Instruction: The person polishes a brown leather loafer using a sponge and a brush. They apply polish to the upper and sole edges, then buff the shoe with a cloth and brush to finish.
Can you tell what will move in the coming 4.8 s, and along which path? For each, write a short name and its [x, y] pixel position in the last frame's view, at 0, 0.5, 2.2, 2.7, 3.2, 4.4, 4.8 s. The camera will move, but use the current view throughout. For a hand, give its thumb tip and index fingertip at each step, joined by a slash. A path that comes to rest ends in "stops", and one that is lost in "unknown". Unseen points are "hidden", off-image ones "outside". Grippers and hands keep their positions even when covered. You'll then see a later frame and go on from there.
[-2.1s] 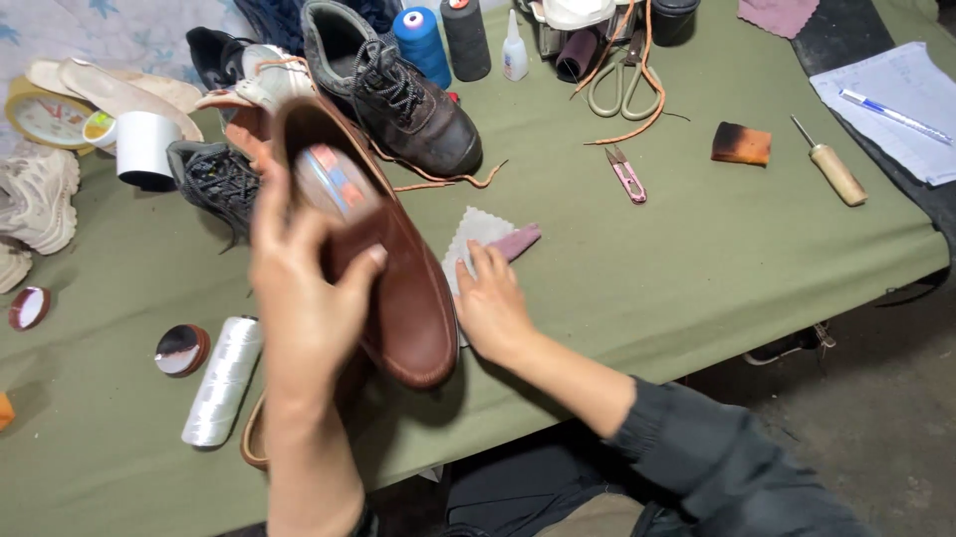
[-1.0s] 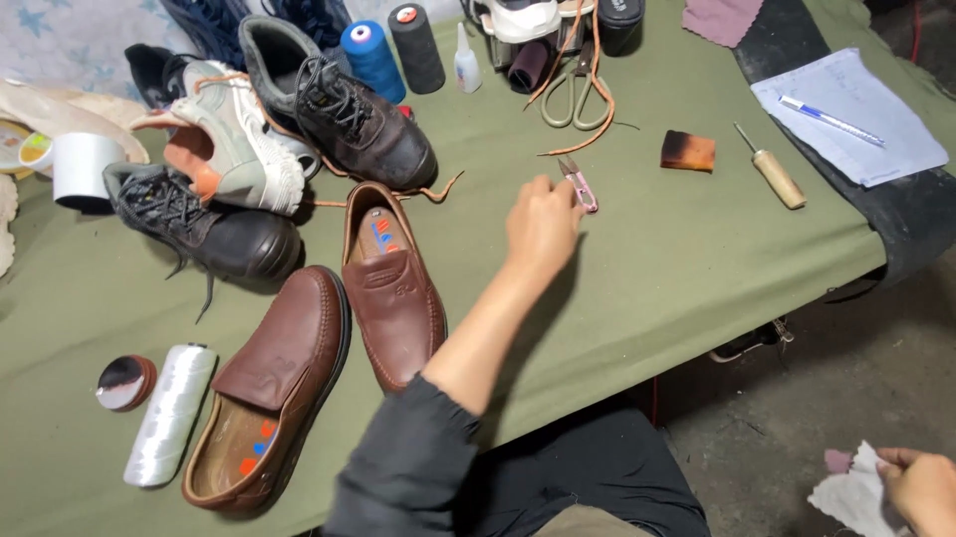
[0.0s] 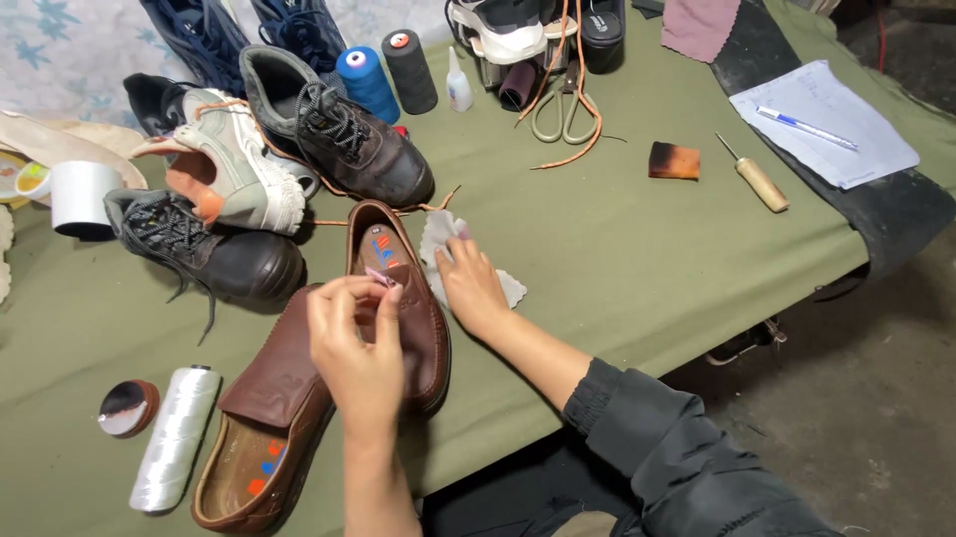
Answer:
brown leather loafer: [403, 306] [403, 306] [403, 306] [403, 306] [403, 306] [482, 246] [493, 232]
brown leather loafer: [272, 403] [272, 403] [272, 403] [272, 403] [272, 403] [282, 381] [380, 304]
grey cloth with zigzag edges: [460, 261] [787, 340] [834, 446] [840, 402] hidden [611, 174] [611, 174]
pink thread snips: [382, 279] hidden [556, 192] stops
left hand: [400, 283]/[387, 297] [496, 263]/[488, 268] [545, 388]/[544, 370] [493, 388]/[489, 371] [438, 389]/[409, 365] [300, 417]/[286, 421] [375, 340]/[369, 341]
right hand: [447, 273]/[440, 253] [781, 362]/[774, 342] [837, 438]/[835, 422] [828, 411]/[831, 388] unknown

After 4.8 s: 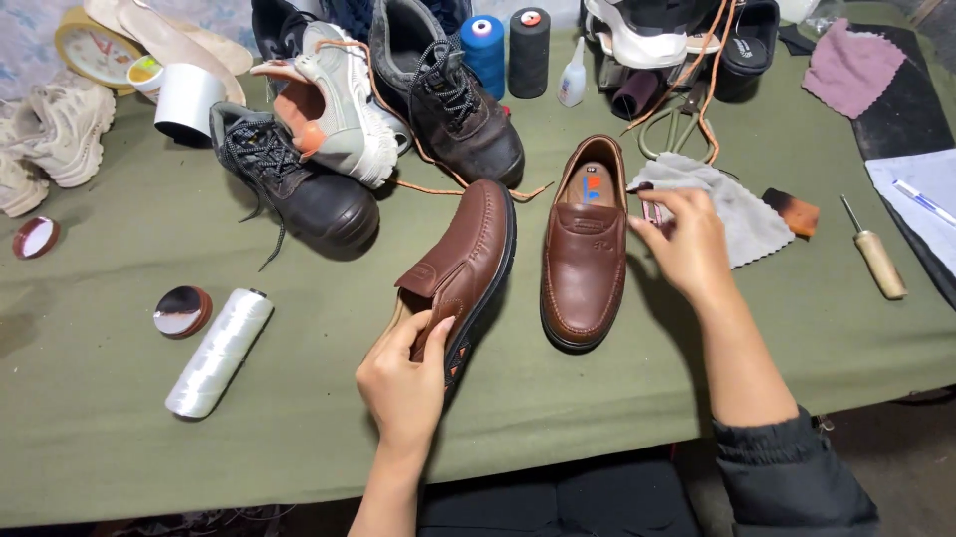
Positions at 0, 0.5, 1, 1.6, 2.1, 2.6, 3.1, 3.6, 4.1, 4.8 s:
brown leather loafer: [453, 283] [463, 284] [485, 295] [487, 329] [495, 333] [508, 316] [509, 319] stops
orange sponge stained with dark polish: [792, 212] [792, 212] [804, 213] [865, 211] [583, 253] [493, 351] [469, 410] [475, 427] [476, 414] [482, 413]
left hand: [439, 318]/[433, 317] [477, 317]/[460, 314] [507, 345]/[486, 342] [470, 339]/[455, 357] [469, 417]/[462, 374] [504, 455]/[482, 396] [498, 458]/[480, 414] stops
right hand: [631, 222]/[638, 197] [665, 230]/[673, 214] [826, 246]/[812, 207] [858, 238]/[862, 231] [616, 269]/[620, 265] [531, 367]/[542, 361] [494, 430]/[485, 403] [503, 435]/[499, 396] [499, 461]/[497, 439] [501, 433]/[507, 418]

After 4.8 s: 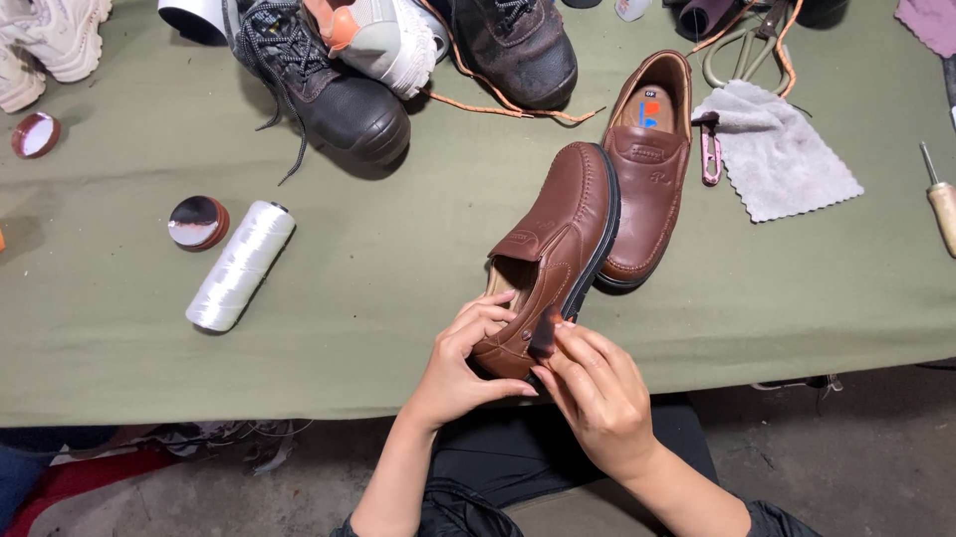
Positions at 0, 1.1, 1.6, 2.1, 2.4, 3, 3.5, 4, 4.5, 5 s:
orange sponge stained with dark polish: [548, 336] [566, 345] [554, 346] [564, 348] [563, 345] [552, 353] [568, 354] [547, 350] [544, 361] [546, 359]
left hand: [537, 391]/[521, 340] [565, 387]/[565, 346] [546, 381]/[551, 341] [551, 390]/[557, 346] [531, 395]/[506, 330] [515, 386]/[491, 370] stops
right hand: [541, 365]/[549, 350] [568, 379]/[576, 358] [555, 399]/[568, 352] [575, 385]/[589, 347] [563, 369]/[576, 342] [547, 373]/[534, 352] [563, 374]/[546, 349] [534, 375]/[526, 353] [526, 385]/[526, 371] [527, 384]/[528, 367]

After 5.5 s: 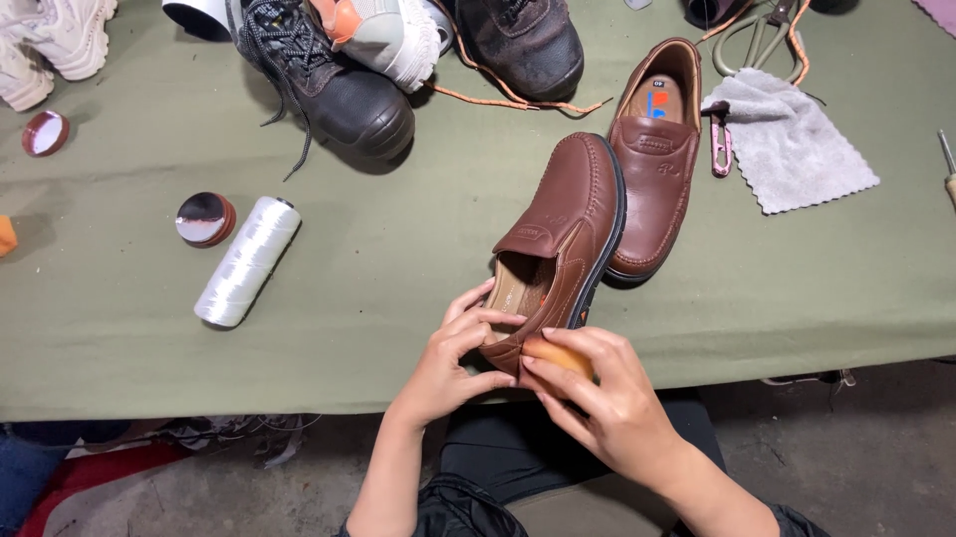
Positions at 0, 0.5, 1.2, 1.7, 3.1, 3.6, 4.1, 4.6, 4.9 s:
orange sponge stained with dark polish: [554, 357] [553, 340] [519, 355] [532, 332] [523, 342] [529, 340] [565, 339] stops
right hand: [538, 386]/[531, 359] [539, 359]/[544, 345] [515, 368]/[523, 361] [523, 348]/[532, 344] [522, 357]/[527, 352] [525, 357]/[532, 351] [565, 352]/[560, 331] [546, 347]/[568, 330] [549, 348]/[580, 322]

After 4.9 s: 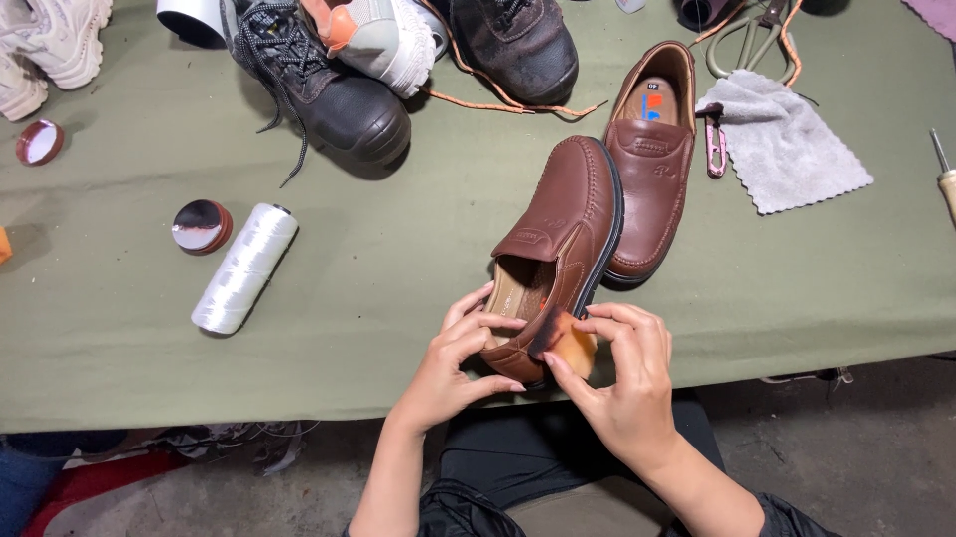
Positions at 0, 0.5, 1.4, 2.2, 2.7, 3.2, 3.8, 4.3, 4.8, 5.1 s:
brown leather loafer: [556, 254] [555, 255] [538, 251] [617, 303] [614, 292] [488, 284] [521, 280] [527, 275] [577, 179] [578, 180]
orange sponge stained with dark polish: [565, 342] [575, 347] [589, 335] [704, 305] [637, 321] [631, 290] [706, 315] [692, 319] [651, 216] [647, 223]
left hand: [523, 386]/[492, 371] [523, 386]/[491, 370] [511, 369]/[494, 354] [502, 332]/[525, 296] [481, 292]/[482, 218] [395, 178]/[409, 169] [438, 119]/[507, 149] [442, 214]/[477, 183] [554, 220]/[482, 102] [564, 234]/[493, 110]
right hand: [551, 351]/[580, 325] [569, 346]/[575, 342] [583, 356]/[597, 324] [703, 335]/[724, 301] [640, 342]/[660, 320] [648, 262]/[622, 267] [731, 294]/[673, 281] [716, 305]/[692, 256] [647, 238]/[683, 189] [638, 227]/[666, 193]

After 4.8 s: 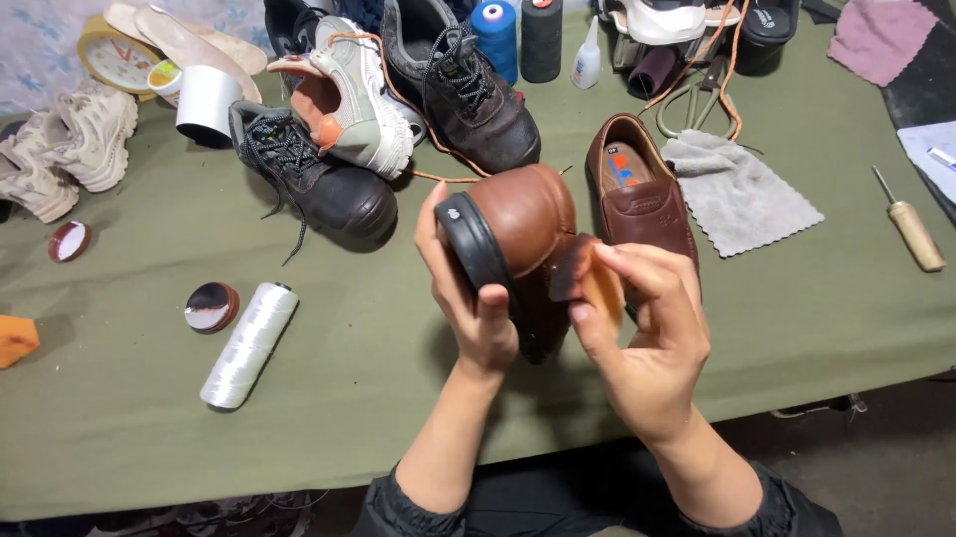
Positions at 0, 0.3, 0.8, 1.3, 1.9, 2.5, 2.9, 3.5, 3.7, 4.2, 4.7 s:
brown leather loafer: [515, 254] [517, 254] [529, 257] [532, 257] [535, 257] [549, 251] [543, 252] [473, 264] [424, 279] [478, 308] [481, 323]
orange sponge stained with dark polish: [587, 277] [580, 285] [607, 284] [614, 270] [602, 285] [584, 267] [575, 269] [676, 206] [661, 286] [581, 304] [601, 298]
left hand: [490, 293]/[437, 193] [500, 304]/[446, 199] [518, 302]/[460, 203] [524, 304]/[463, 205] [532, 304]/[468, 205] [547, 319]/[479, 201] [541, 315]/[475, 200] [431, 269]/[383, 222] [335, 279]/[326, 264] [395, 339]/[385, 336] [427, 371]/[370, 322]
right hand: [586, 296]/[610, 254] [575, 288]/[591, 259] [588, 278]/[596, 254] [598, 267]/[613, 247] [581, 279]/[597, 264] [583, 279]/[590, 271] [582, 284]/[590, 279] [683, 196]/[687, 197] [680, 268]/[684, 266] [594, 312]/[599, 311] [619, 303]/[619, 303]

